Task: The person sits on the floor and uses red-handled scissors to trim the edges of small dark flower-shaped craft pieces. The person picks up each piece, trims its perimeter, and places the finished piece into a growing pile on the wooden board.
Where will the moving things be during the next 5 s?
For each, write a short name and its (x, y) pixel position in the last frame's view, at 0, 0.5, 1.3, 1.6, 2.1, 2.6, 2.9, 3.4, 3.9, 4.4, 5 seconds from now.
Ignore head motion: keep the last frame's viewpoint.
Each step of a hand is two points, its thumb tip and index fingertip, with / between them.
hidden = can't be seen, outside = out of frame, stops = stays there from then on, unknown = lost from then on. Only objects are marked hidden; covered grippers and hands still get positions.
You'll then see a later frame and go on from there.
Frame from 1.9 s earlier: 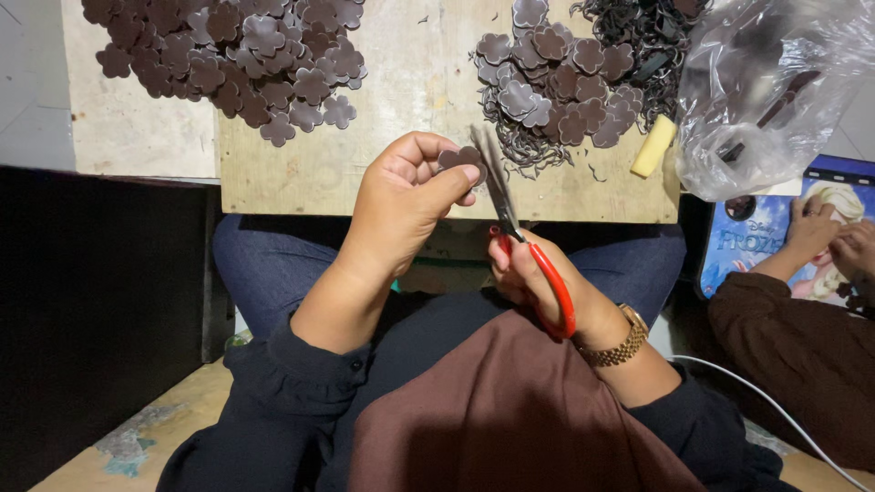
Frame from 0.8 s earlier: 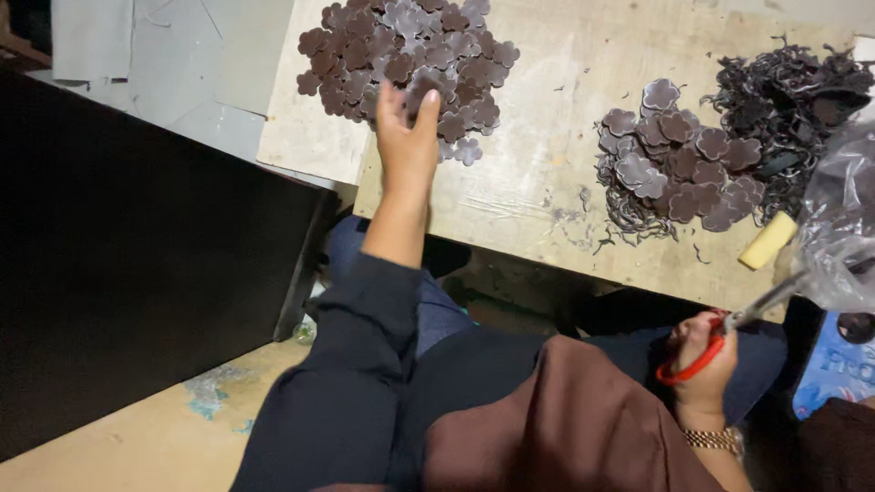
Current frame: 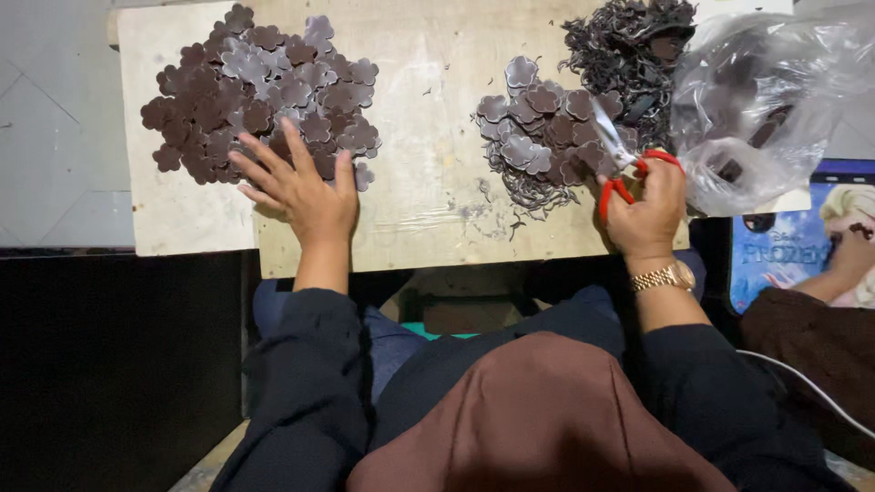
red-handled scissors: (629, 161) (607, 153) (599, 149) (598, 150) (596, 152) (590, 154) (588, 150) (587, 148) (594, 146) (593, 141) (586, 139)
left hand: (350, 154)/(284, 118) (357, 135)/(298, 101) (491, 249)/(436, 153) (528, 216)/(466, 128) (544, 195)/(478, 99) (541, 167)/(473, 93) (539, 159)/(478, 92) (538, 157)/(477, 93) (539, 153)/(483, 89) (540, 146)/(479, 83) (532, 144)/(473, 89)
right hand: (597, 170)/(638, 149) (582, 164)/(617, 146) (576, 160)/(614, 140) (577, 164)/(613, 143) (575, 166)/(609, 147) (574, 165)/(605, 144) (573, 163)/(601, 143) (574, 162)/(600, 140) (580, 159)/(611, 133) (579, 154)/(607, 129) (574, 155)/(604, 129)

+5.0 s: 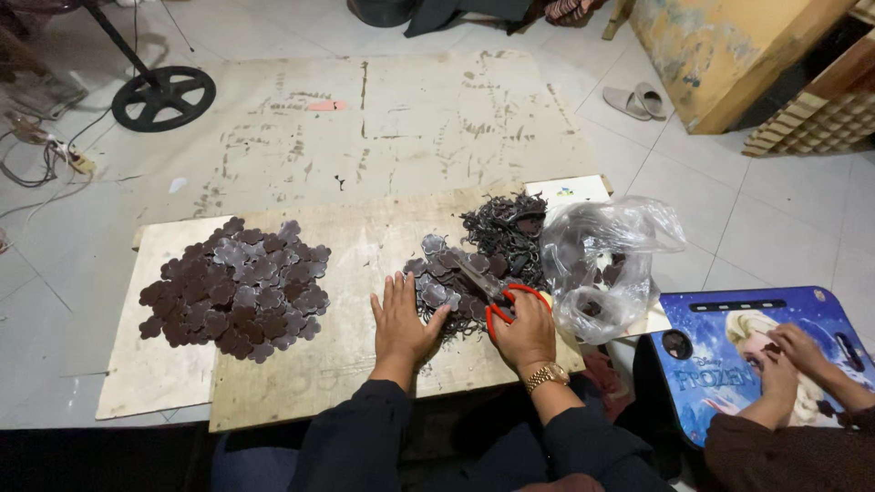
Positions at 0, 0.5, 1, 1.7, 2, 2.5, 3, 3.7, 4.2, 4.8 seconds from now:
left hand: (454, 301)/(407, 266) (448, 301)/(404, 266) (451, 310)/(412, 273) (450, 315)/(428, 285) (437, 306)/(419, 283) (456, 311)/(445, 290) (431, 290)/(407, 270) (445, 276)/(433, 264) (454, 308)/(435, 282) (442, 326)/(441, 305)

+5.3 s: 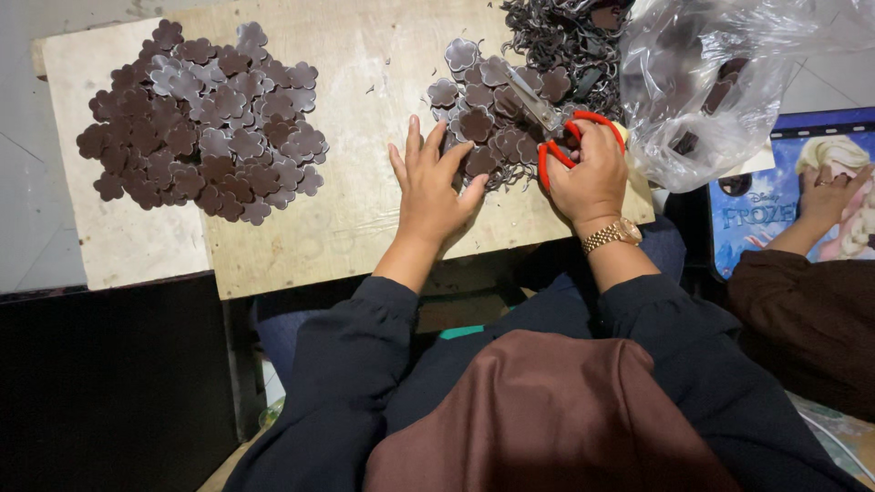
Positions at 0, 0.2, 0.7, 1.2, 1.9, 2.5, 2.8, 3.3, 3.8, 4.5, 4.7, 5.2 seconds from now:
red-handled scissors: (558, 126) (559, 125) (557, 124) (562, 123) (540, 243) (526, 243) (523, 241) (512, 233) (505, 242) (500, 249) stops
dark brown flower-shaped piece: (480, 163) (481, 172) (481, 172) (475, 166) (521, 130) (503, 162) (499, 164) (485, 160) (471, 175) (461, 186) stops
left hand: (482, 183)/(469, 149) (474, 178)/(470, 167) (469, 182)/(468, 182) (459, 180)/(448, 140) (499, 153)/(491, 139) (496, 186)/(472, 178) (495, 187)/(473, 182) (480, 184)/(455, 181) (444, 175)/(451, 183) (460, 196)/(449, 202) (465, 197)/(454, 200) (467, 192)/(455, 196)
right hand: (549, 145)/(569, 119) (547, 144)/(571, 118) (543, 141)/(568, 114) (538, 136)/(575, 111) (556, 294)/(488, 217) (533, 285)/(477, 217) (533, 277)/(475, 233) (523, 270)/(477, 260) (517, 277)/(469, 259) (513, 283)/(467, 272) stops

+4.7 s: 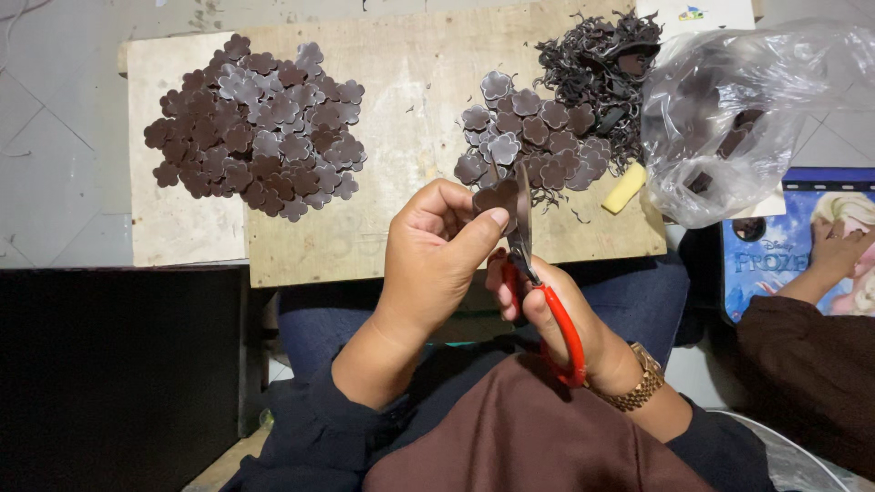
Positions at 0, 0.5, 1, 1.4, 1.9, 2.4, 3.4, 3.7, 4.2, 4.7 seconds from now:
dark brown flower-shaped piece: (499, 205) (499, 206) (499, 209) (501, 216) (498, 217) (502, 233) (509, 234) (510, 231) (504, 230) (501, 226)
left hand: (496, 215)/(486, 217) (499, 211)/(487, 213) (498, 217)/(484, 218) (501, 223)/(487, 222) (500, 227)/(492, 219) (508, 234)/(498, 234) (505, 232)/(501, 236) (507, 228)/(498, 236) (500, 227)/(492, 232) (495, 220)/(494, 227)
right hand: (538, 298)/(488, 281) (536, 297)/(490, 285) (544, 305)/(484, 274) (546, 314)/(487, 287) (541, 308)/(488, 285) (545, 314)/(491, 292) (552, 304)/(497, 296) (542, 292)/(499, 296) (534, 288)/(502, 301) (533, 286)/(490, 289)

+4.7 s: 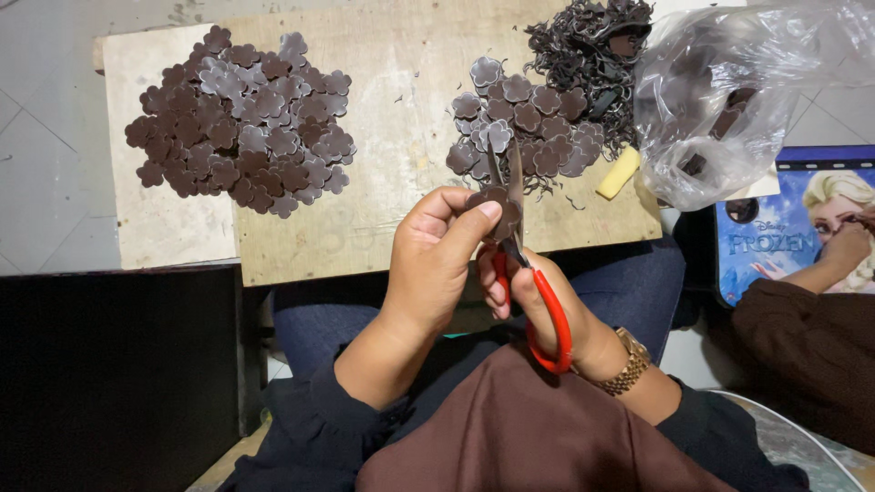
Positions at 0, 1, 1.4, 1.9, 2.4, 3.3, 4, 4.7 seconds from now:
dark brown flower-shaped piece: (494, 215) (491, 208) (486, 213) (481, 219) (470, 221) (459, 219) (462, 210) (473, 194)
left hand: (487, 209)/(486, 216) (478, 202)/(482, 206) (480, 204)/(483, 201) (478, 206)/(482, 207) (470, 209)/(474, 212) (463, 208)/(470, 210) (471, 207)/(463, 202) (484, 212)/(472, 194)
right hand: (528, 274)/(484, 279) (517, 271)/(487, 286) (521, 274)/(488, 285) (516, 276)/(492, 289) (517, 295)/(489, 294) (515, 287)/(498, 302) (516, 279)/(495, 294) (522, 276)/(501, 291)

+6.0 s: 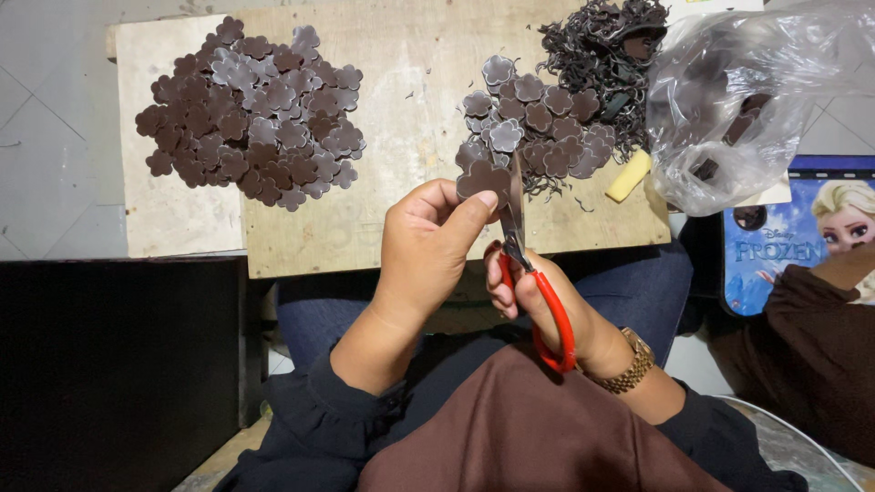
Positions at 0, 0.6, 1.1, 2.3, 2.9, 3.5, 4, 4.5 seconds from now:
dark brown flower-shaped piece: (484, 186) (480, 186) (475, 184) (489, 205) (496, 212) (490, 220) (491, 220) (502, 219)
left hand: (484, 199)/(486, 206) (481, 198)/(483, 204) (473, 194)/(475, 201) (488, 212)/(482, 210) (495, 209)/(494, 214) (487, 220)/(489, 226) (496, 221)/(495, 222) (500, 218)/(497, 227)
right hand: (527, 281)/(492, 286) (523, 276)/(501, 291) (519, 280)/(503, 298) (530, 293)/(486, 290) (542, 292)/(482, 289) (540, 292)/(479, 281) (531, 279)/(487, 289) (537, 278)/(490, 284)

